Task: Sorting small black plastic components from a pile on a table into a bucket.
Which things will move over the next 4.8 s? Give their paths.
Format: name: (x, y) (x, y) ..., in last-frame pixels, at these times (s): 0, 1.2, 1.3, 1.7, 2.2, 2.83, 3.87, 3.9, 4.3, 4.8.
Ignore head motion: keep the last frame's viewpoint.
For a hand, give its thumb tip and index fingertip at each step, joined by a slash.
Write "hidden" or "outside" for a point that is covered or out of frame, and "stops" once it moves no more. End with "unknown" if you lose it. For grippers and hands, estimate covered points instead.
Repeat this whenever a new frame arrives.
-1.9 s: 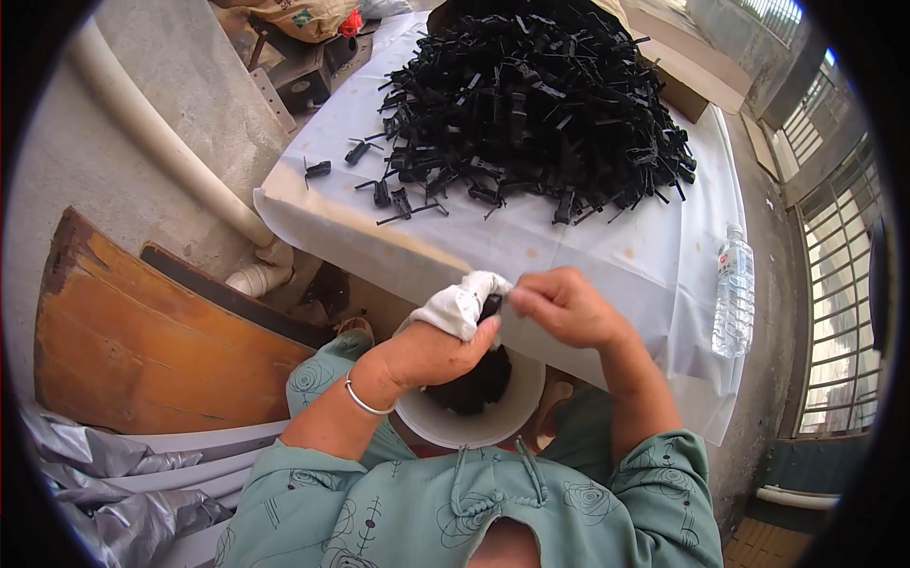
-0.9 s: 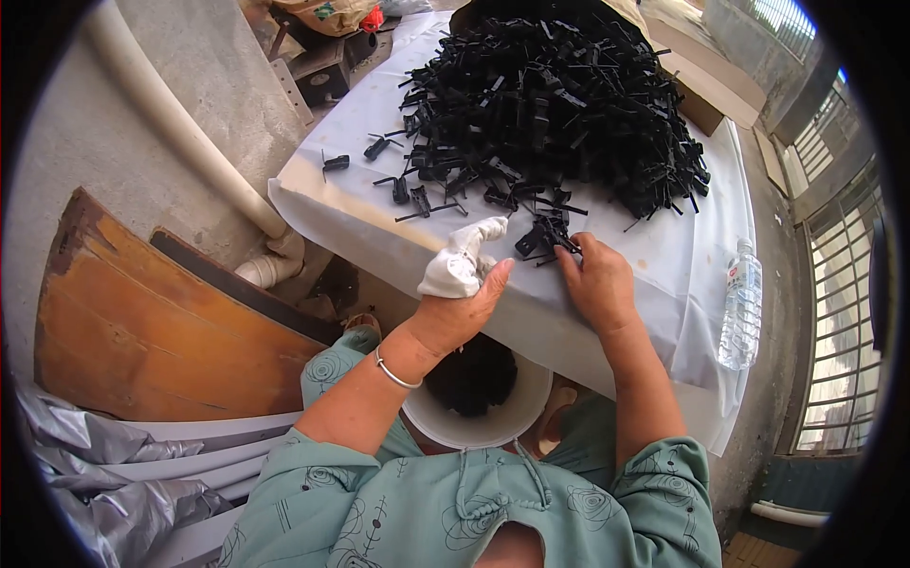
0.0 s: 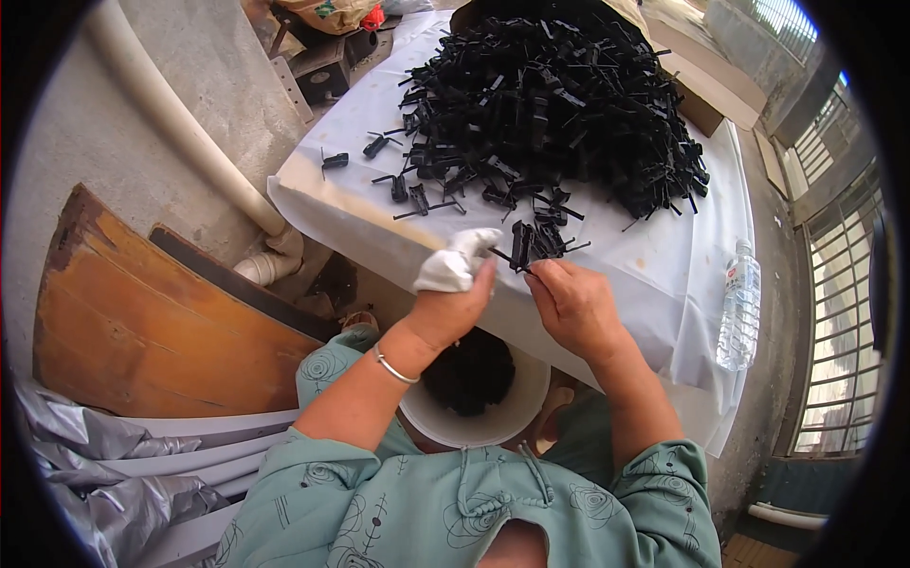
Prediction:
small black plastic component: (520, 244) (520, 282) (508, 279) (503, 285) (501, 286) (511, 283) hidden hidden hidden hidden
small black plastic component: (539, 241) (539, 241) (539, 241) (539, 241) (539, 241) (539, 241) (517, 235) (517, 234) (528, 263) (513, 275)
left hand: (491, 260)/(492, 242) (517, 300)/(525, 272) (511, 295)/(516, 268) (504, 295)/(509, 266) (506, 294)/(508, 262) (515, 301)/(530, 277) (507, 264)/(497, 244) (507, 260)/(493, 235) (521, 275)/(518, 247) (519, 296)/(522, 269)
right hand: (535, 281)/(539, 279) (525, 275)/(540, 290) (529, 277)/(535, 295) (509, 279)/(514, 297) (511, 278)/(512, 299) (522, 286)/(531, 284) (561, 261)/(559, 252) (561, 262)/(559, 252) (530, 275)/(535, 266) (536, 273)/(542, 280)

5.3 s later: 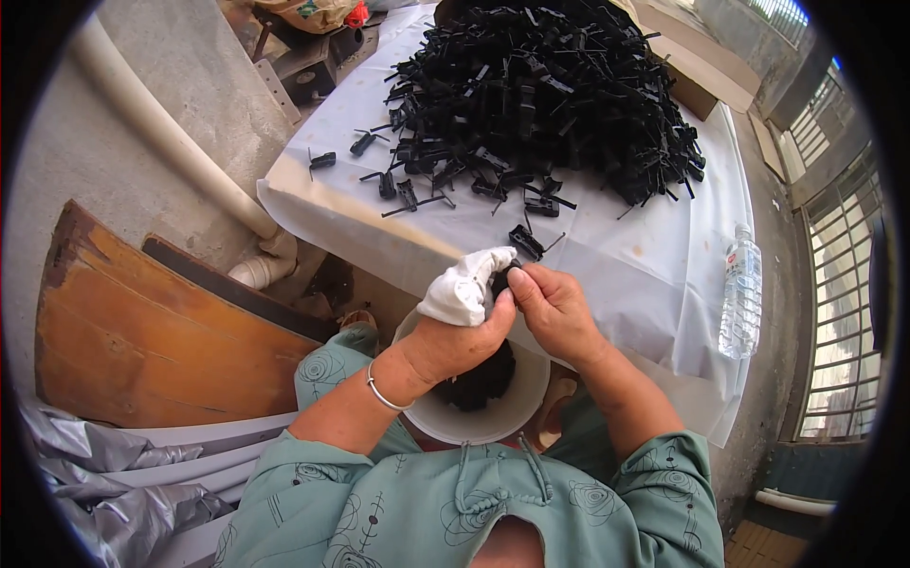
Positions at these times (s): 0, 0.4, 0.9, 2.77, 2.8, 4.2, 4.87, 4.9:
small black plastic component: (502, 280) (495, 262) (507, 285) hidden hidden hidden hidden hidden
small black plastic component: (526, 243) (526, 243) (526, 243) (503, 281) (503, 281) (493, 304) hidden hidden
small black plastic component: (550, 185) (550, 185) (550, 185) (550, 185) (550, 185) (550, 185) (514, 262) (520, 263)
left hand: (508, 290)/(507, 254) (507, 279)/(502, 256) (508, 297)/(523, 268) (499, 295)/(506, 263) (498, 295)/(505, 263) (501, 311)/(507, 289) (505, 274)/(505, 251) (508, 276)/(509, 255)
right hand: (514, 273)/(516, 299) (523, 296)/(522, 285) (518, 293)/(525, 291) (504, 279)/(498, 304) (504, 279)/(498, 304) (556, 227)/(567, 229) (518, 281)/(530, 283) (519, 276)/(533, 281)

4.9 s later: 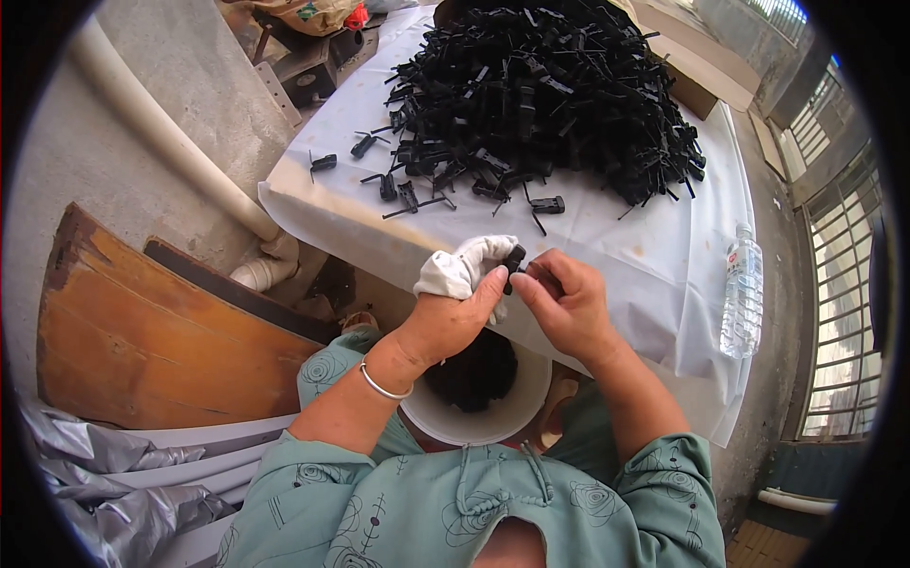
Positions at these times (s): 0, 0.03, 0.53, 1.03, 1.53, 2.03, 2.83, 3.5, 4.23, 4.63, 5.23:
small black plastic component: (512, 263) (517, 264) (502, 263) (491, 263) (504, 283) (498, 277) hidden hidden hidden hidden hidden
small black plastic component: (547, 206) (547, 206) (547, 206) (547, 206) (547, 206) (547, 206) (495, 254) (505, 272) (486, 256) (509, 277) (534, 280)
left hand: (503, 275)/(503, 252) (506, 277)/(507, 256) (505, 283)/(506, 254) (498, 277)/(495, 243) (504, 293)/(521, 266) (501, 294)/(507, 271) (479, 250)/(487, 242) (503, 289)/(505, 257) (496, 268)/(500, 236) (513, 292)/(526, 267) (531, 295)/(538, 272)
right hand: (516, 282)/(528, 284) (517, 277)/(531, 282) (520, 270)/(524, 285) (513, 268)/(511, 282) (514, 290)/(524, 278) (501, 285)/(507, 299) (511, 295)/(514, 283) (511, 280)/(518, 295) (526, 291)/(526, 275) (527, 283)/(537, 293) (532, 279)/(535, 300)

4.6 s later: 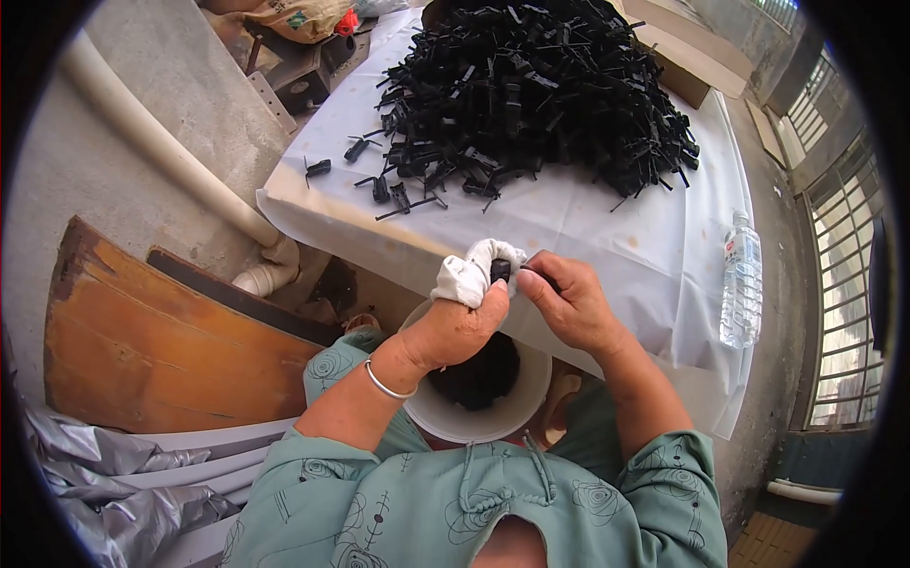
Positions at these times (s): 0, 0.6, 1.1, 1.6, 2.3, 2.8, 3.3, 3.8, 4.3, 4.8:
small black plastic component: (499, 271) (524, 273) (525, 272) hidden hidden hidden hidden hidden hidden hidden
pile of black plastic components: (530, 102) (530, 102) (530, 102) (539, 97) (549, 124) (536, 129) (536, 129) (542, 126) (551, 134) (551, 134)
small black plastic component: hidden hidden hidden hidden hidden hidden hidden (631, 223) (515, 268) (540, 274)
left hand: (506, 287)/(519, 262) (525, 289)/(532, 266) (523, 286)/(528, 263) (438, 95)/(428, 85) (579, 194)/(573, 154) (483, 199)/(499, 183) (344, 146)/(318, 138) (416, 110)/(400, 104) (519, 288)/(517, 240) (529, 294)/(537, 261)
right hand: (520, 277)/(531, 288) (526, 273)/(530, 294) (521, 277)/(524, 292) (537, 279)/(553, 298) (559, 271)/(573, 291) (612, 231)/(620, 246) (594, 248)/(601, 238) (624, 216)/(626, 224) (519, 299)/(529, 314) (537, 272)/(551, 288)

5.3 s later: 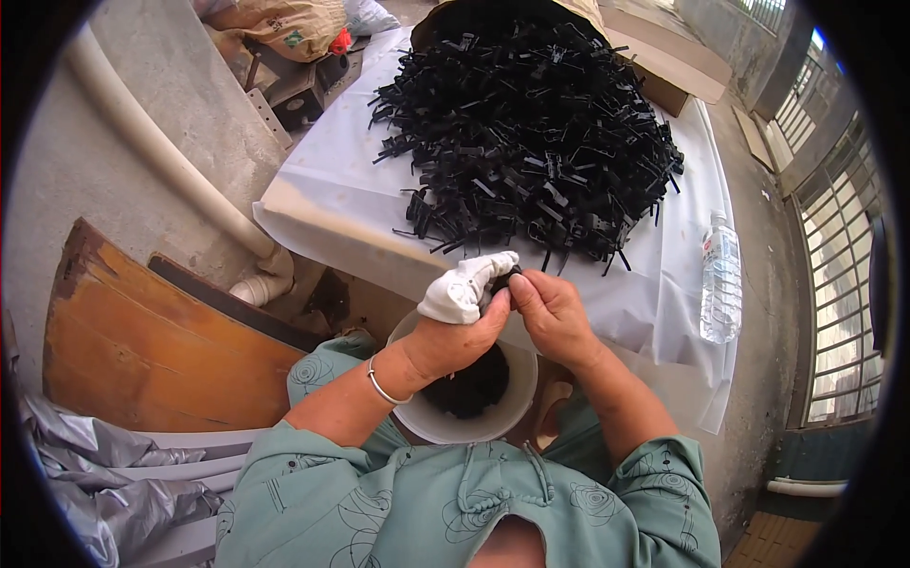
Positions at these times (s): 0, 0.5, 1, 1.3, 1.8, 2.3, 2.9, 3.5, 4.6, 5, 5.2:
small black plastic component: hidden hidden hidden hidden (543, 293) (496, 272) (501, 273) (488, 284) (473, 281) (463, 292) hidden
left hand: (504, 293)/(508, 258) (501, 288)/(515, 261) (501, 302)/(508, 275) (505, 294)/(512, 270) (509, 267)/(515, 256) (502, 266)/(500, 255) (502, 290)/(506, 264) (486, 299)/(489, 271) (479, 292)/(491, 271) (465, 301)/(468, 269) (464, 301)/(475, 285)
right hand: (511, 280)/(515, 298) (514, 290)/(521, 287) (504, 289)/(513, 301) (536, 245)/(546, 231) (541, 298)/(535, 297) (491, 318)/(498, 300) (510, 279)/(520, 292) (493, 282)/(490, 305) (491, 288)/(499, 298) (482, 268)/(489, 279) (496, 238)/(498, 231)

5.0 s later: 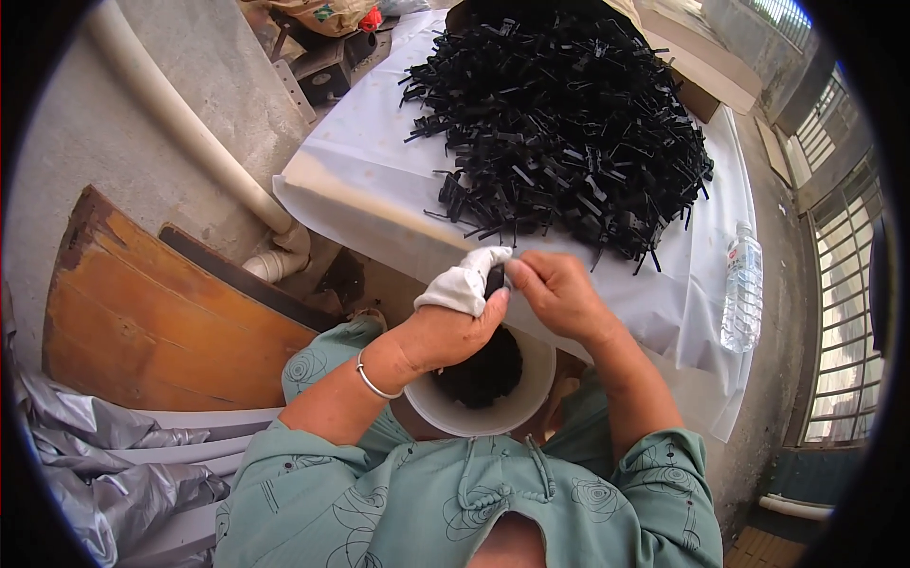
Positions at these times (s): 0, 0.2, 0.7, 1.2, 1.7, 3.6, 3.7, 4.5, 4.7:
small black plastic component: hidden hidden (497, 247) (507, 258) (511, 260) (497, 300) (497, 300) hidden hidden
small black plastic component: hidden hidden hidden hidden hidden (537, 231) (537, 230) (515, 263) (510, 272)
left hand: (496, 290)/(501, 258) (494, 291)/(505, 275) (490, 249)/(499, 234) (510, 265)/(512, 244) (512, 279)/(513, 254) (497, 279)/(500, 258) (495, 277)/(499, 258) (510, 280)/(517, 258) (509, 281)/(514, 252)
right hand: (516, 258)/(521, 270) (530, 227)/(532, 221) (513, 282)/(517, 265) (520, 270)/(536, 271) (519, 265)/(526, 280) (521, 257)/(538, 254) (522, 258)/(538, 255) (520, 266)/(527, 284) (515, 270)/(517, 287)

